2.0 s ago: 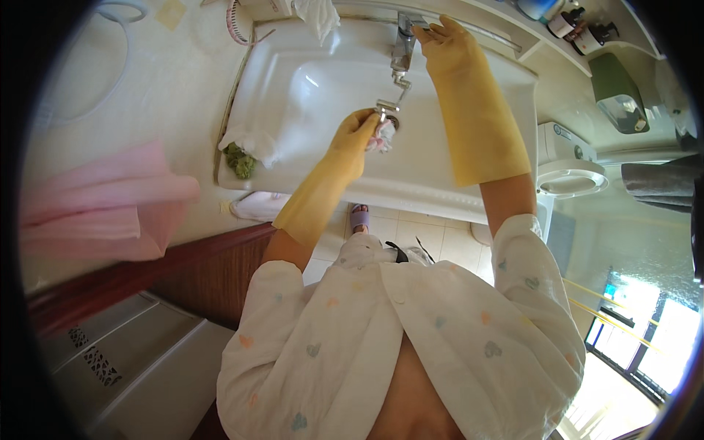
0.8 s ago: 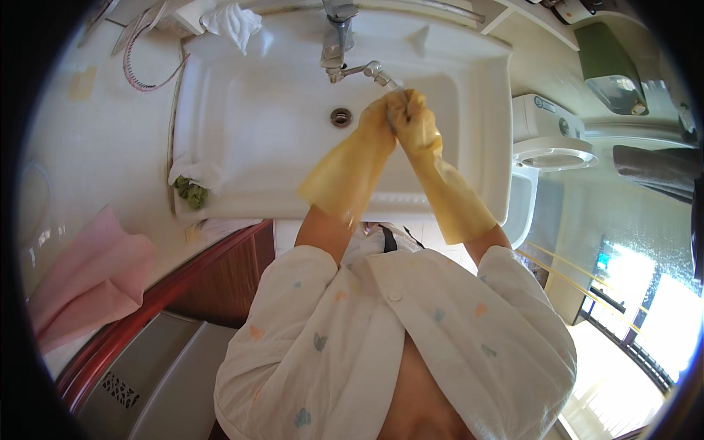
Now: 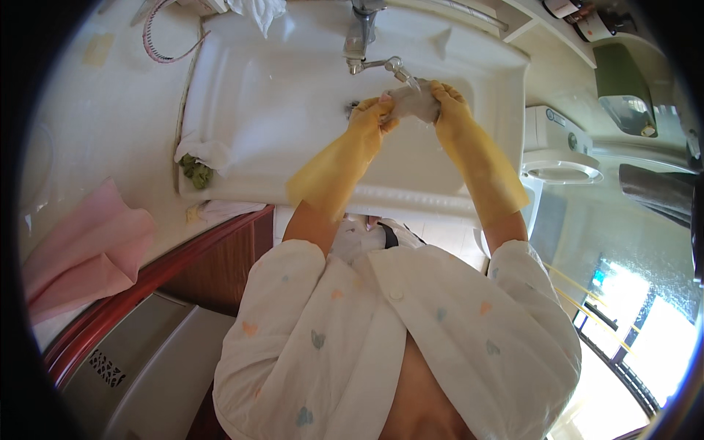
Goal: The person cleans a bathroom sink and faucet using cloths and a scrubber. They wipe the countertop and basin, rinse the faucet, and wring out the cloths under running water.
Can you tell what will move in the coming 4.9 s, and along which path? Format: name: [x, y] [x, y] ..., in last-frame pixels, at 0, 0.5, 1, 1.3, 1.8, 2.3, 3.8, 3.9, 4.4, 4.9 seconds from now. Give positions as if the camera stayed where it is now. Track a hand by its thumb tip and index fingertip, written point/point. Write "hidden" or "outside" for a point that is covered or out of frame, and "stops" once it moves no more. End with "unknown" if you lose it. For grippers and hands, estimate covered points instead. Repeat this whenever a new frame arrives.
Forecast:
pink patterned cloth: [410, 103] [403, 106] [435, 92] [406, 128] [396, 111] [300, 129] [483, 83] [481, 69] [396, 126] [395, 122]
green cloth: [197, 170] [197, 170] [197, 170] [196, 166] hidden hidden [311, 159] [312, 162] [356, 147] [409, 145]
small white cloth: [202, 151] [202, 151] [202, 151] [212, 156] [211, 162] [197, 163] [324, 141] [324, 141] [362, 119] [382, 130]
left hand: [389, 99]/[389, 96] [376, 103]/[380, 106] [320, 126]/[315, 124] [216, 153]/[196, 146] [206, 170]/[207, 153] [207, 174]/[201, 155] [312, 141]/[314, 135] [310, 142]/[311, 135] [354, 129]/[353, 124] [345, 105]/[347, 106]
right hand: [433, 82]/[425, 84] [417, 82]/[413, 77] [437, 91]/[431, 89] [424, 111]/[412, 109] [413, 80]/[396, 84] [316, 121]/[318, 117] [472, 111]/[481, 94] [449, 88]/[460, 70] [407, 111]/[400, 110] [419, 47]/[400, 39]

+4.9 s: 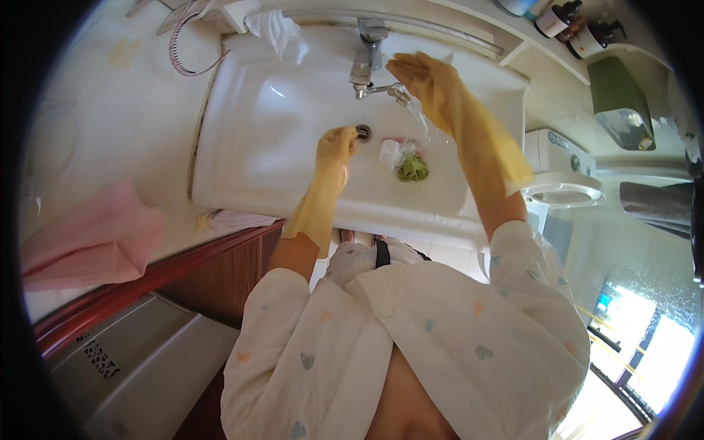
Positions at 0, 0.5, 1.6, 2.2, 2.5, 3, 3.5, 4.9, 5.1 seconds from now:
green cloth: [412, 168] [412, 168] [401, 165] [412, 137] [404, 122] [375, 109] [403, 131] [440, 142] [401, 125]
chrome faucet lever: [373, 30] [356, 34] stops
left hand: [345, 131]/[347, 132] [371, 50]/[356, 39] [358, 76]/[374, 75] [343, 100]/[349, 103] [387, 107]/[404, 117] [381, 114]/[386, 115] [390, 123]/[395, 124] [370, 122]/[372, 120] [391, 134]/[389, 126]
right hand: [410, 74]/[393, 68] [430, 133]/[413, 133] [413, 153]/[417, 146] [423, 115]/[421, 118] [412, 114]/[416, 105] [424, 106]/[418, 116] [410, 113]/[412, 112] [420, 119]/[417, 116] [407, 110]/[406, 105]

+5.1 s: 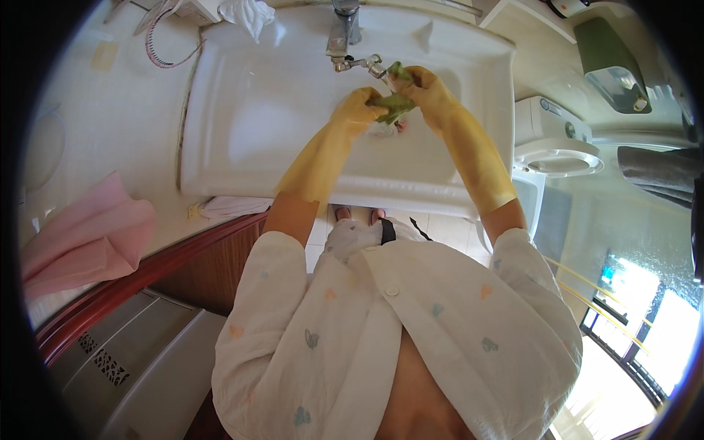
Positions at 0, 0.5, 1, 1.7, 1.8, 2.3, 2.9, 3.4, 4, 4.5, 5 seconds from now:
green cloth: [395, 97] [406, 50] [422, 61] [346, 167] [265, 169] [236, 53] [406, 122] [395, 121] stops
left hand: [386, 107]/[384, 101] [352, 122]/[349, 120] [341, 122]/[337, 120] [229, 146]/[227, 142] [202, 171]/[196, 164] [206, 174]/[200, 164] [223, 162]/[216, 154] [348, 46]/[343, 28] [317, 62]/[324, 61] [315, 59]/[320, 38] [267, 149]/[255, 129]
right hand: [401, 83]/[400, 78] [382, 57]/[385, 48] [451, 79]/[443, 61] [359, 195]/[348, 183] [278, 188]/[261, 180] [249, 73]/[239, 59] [423, 115]/[423, 113] [418, 109]/[406, 115] [398, 60]/[377, 40] [432, 116]/[413, 110] [395, 114]/[401, 104]

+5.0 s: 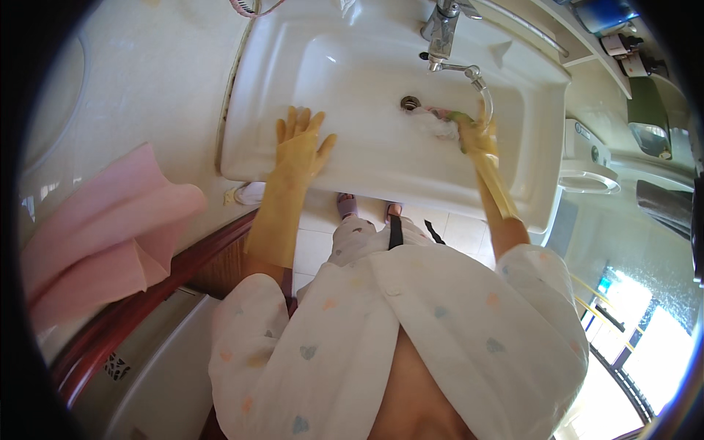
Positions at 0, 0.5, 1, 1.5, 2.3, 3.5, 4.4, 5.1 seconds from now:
pink patterned cloth: [439, 113] [367, 84] [323, 97] [268, 119] [447, 111] [377, 2] [413, 181] [543, 73]
green cloth: [461, 120] [367, 103] [369, 117] [292, 90] [483, 111] [412, 14] hidden hidden
small white cloth: [436, 126] [360, 77] [354, 134] [399, 123] [464, 112] hidden hidden hidden
left hand: [327, 131]/[315, 106] [283, 136]/[278, 127] [280, 139]/[276, 126] [251, 145]/[246, 129] [253, 142]/[250, 129] [253, 142]/[254, 128] [251, 135]/[244, 119] [286, 148]/[282, 132]
right hand: [463, 118]/[468, 108] [363, 85]/[368, 72] [367, 144]/[357, 135] [283, 126]/[271, 115] [453, 136]/[464, 113] [377, 19]/[383, 10] [406, 180]/[402, 176] [510, 76]/[515, 71]

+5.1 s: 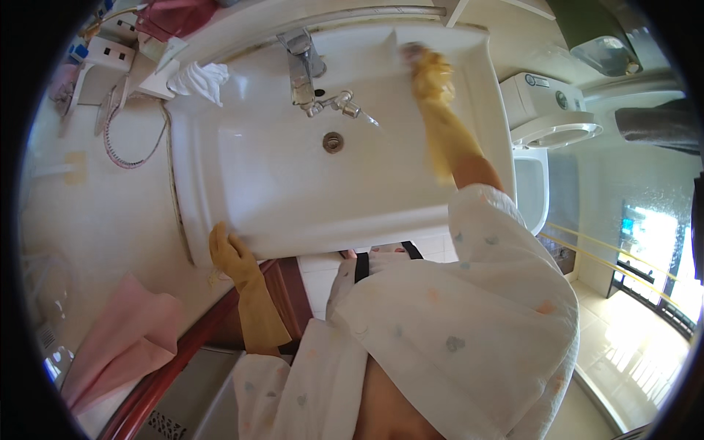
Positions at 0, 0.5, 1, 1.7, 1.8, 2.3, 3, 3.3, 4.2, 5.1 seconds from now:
pink patterned cloth: [414, 53] [387, 139] [384, 163] [428, 170] [428, 170] [381, 164] [448, 94] stops
green cloth: hidden [378, 197] [378, 197] [383, 164] [377, 150] [361, 145] [346, 153] [364, 153] [366, 182] [367, 173]
small white cloth: hidden [381, 134] [419, 117] [477, 94] [487, 91] [475, 91] stops
left hand: [230, 236]/[222, 225] [339, 138]/[344, 139] [374, 122]/[385, 124] [366, 121]/[369, 110] [358, 121]/[358, 109] [345, 153]/[336, 148] [329, 142]/[326, 142] [351, 150]/[347, 151] [350, 128]/[355, 131] [356, 129]/[357, 135]
right hand: [412, 65]/[416, 56] [396, 111]/[383, 108] [376, 135]/[386, 115] [469, 76]/[468, 70] [480, 83]/[481, 73] [398, 136]/[396, 132] [369, 133]/[366, 128] [380, 134]/[377, 130] [395, 117]/[391, 113] [387, 119]/[381, 123]

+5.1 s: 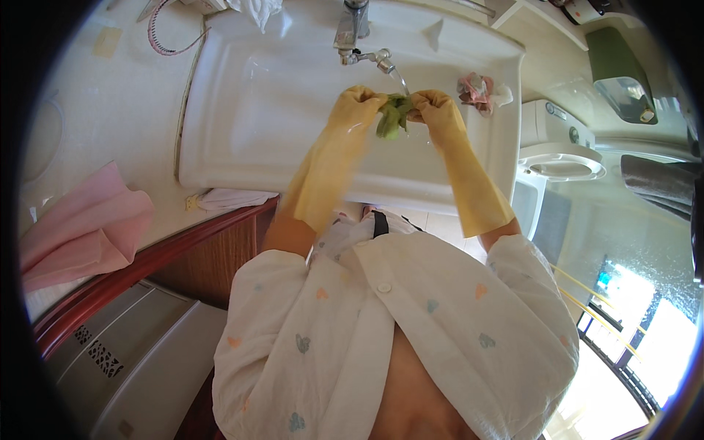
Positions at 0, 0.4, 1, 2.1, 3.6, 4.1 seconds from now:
green cloth: [394, 114] [371, 105] [392, 98] [431, 124] [394, 95] [377, 84]
left hand: [383, 96]/[382, 101] [363, 88]/[366, 92] [336, 62]/[333, 60] [404, 119]/[410, 108] [396, 116]/[383, 127] [366, 110]/[364, 98]
right hand: [413, 97]/[406, 99] [382, 102]/[379, 95] [413, 95]/[411, 91] [428, 101]/[401, 103] [444, 109]/[452, 111] [413, 92]/[408, 95]

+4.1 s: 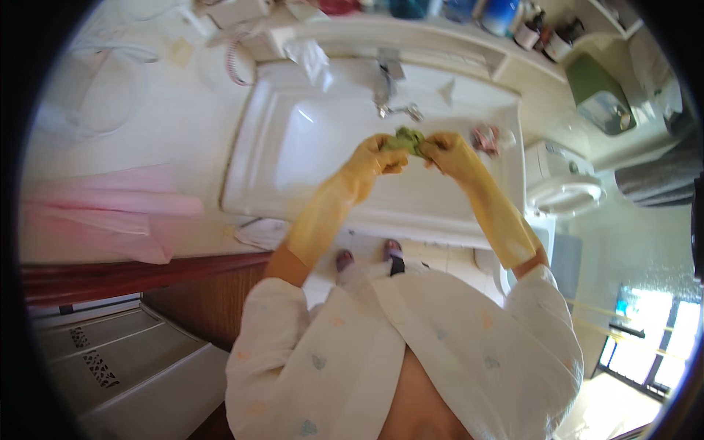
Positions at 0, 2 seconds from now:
green cloth: [407, 141] [351, 77]
left hand: [400, 162]/[396, 153] [331, 73]/[330, 74]
right hand: [435, 147]/[431, 150] [380, 56]/[380, 49]

